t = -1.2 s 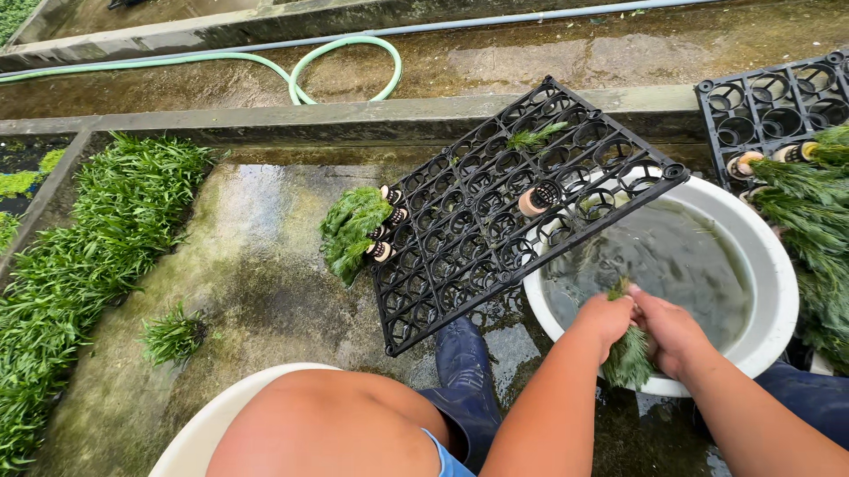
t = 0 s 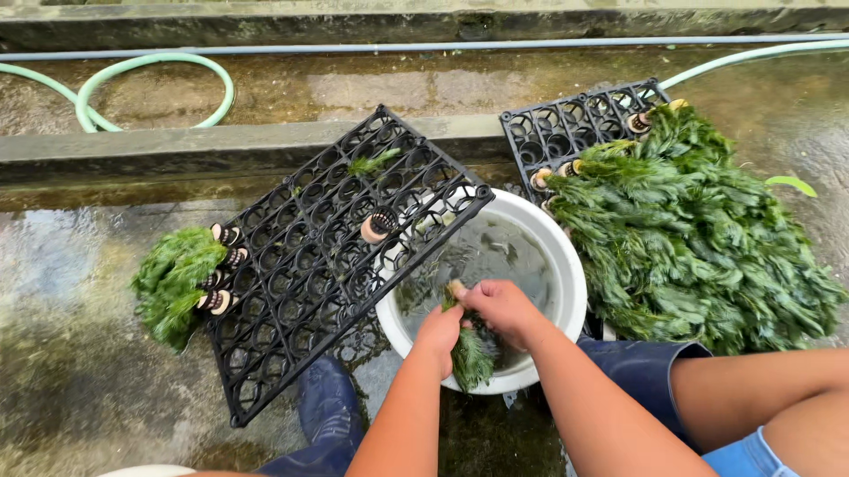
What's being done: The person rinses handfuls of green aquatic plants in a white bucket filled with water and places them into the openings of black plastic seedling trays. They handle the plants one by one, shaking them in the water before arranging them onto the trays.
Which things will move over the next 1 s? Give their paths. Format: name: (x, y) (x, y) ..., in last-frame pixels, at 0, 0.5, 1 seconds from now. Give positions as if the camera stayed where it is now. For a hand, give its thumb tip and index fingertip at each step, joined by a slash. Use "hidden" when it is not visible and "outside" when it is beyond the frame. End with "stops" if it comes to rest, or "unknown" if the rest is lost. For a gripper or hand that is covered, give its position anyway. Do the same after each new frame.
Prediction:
beige foam strip: (458, 289) (427, 261) (426, 196)
left hand: (463, 303)/(465, 308) (458, 300)/(452, 303) (427, 275)/(463, 296)
right hand: (466, 300)/(472, 308) (447, 265)/(448, 275) (449, 198)/(447, 185)

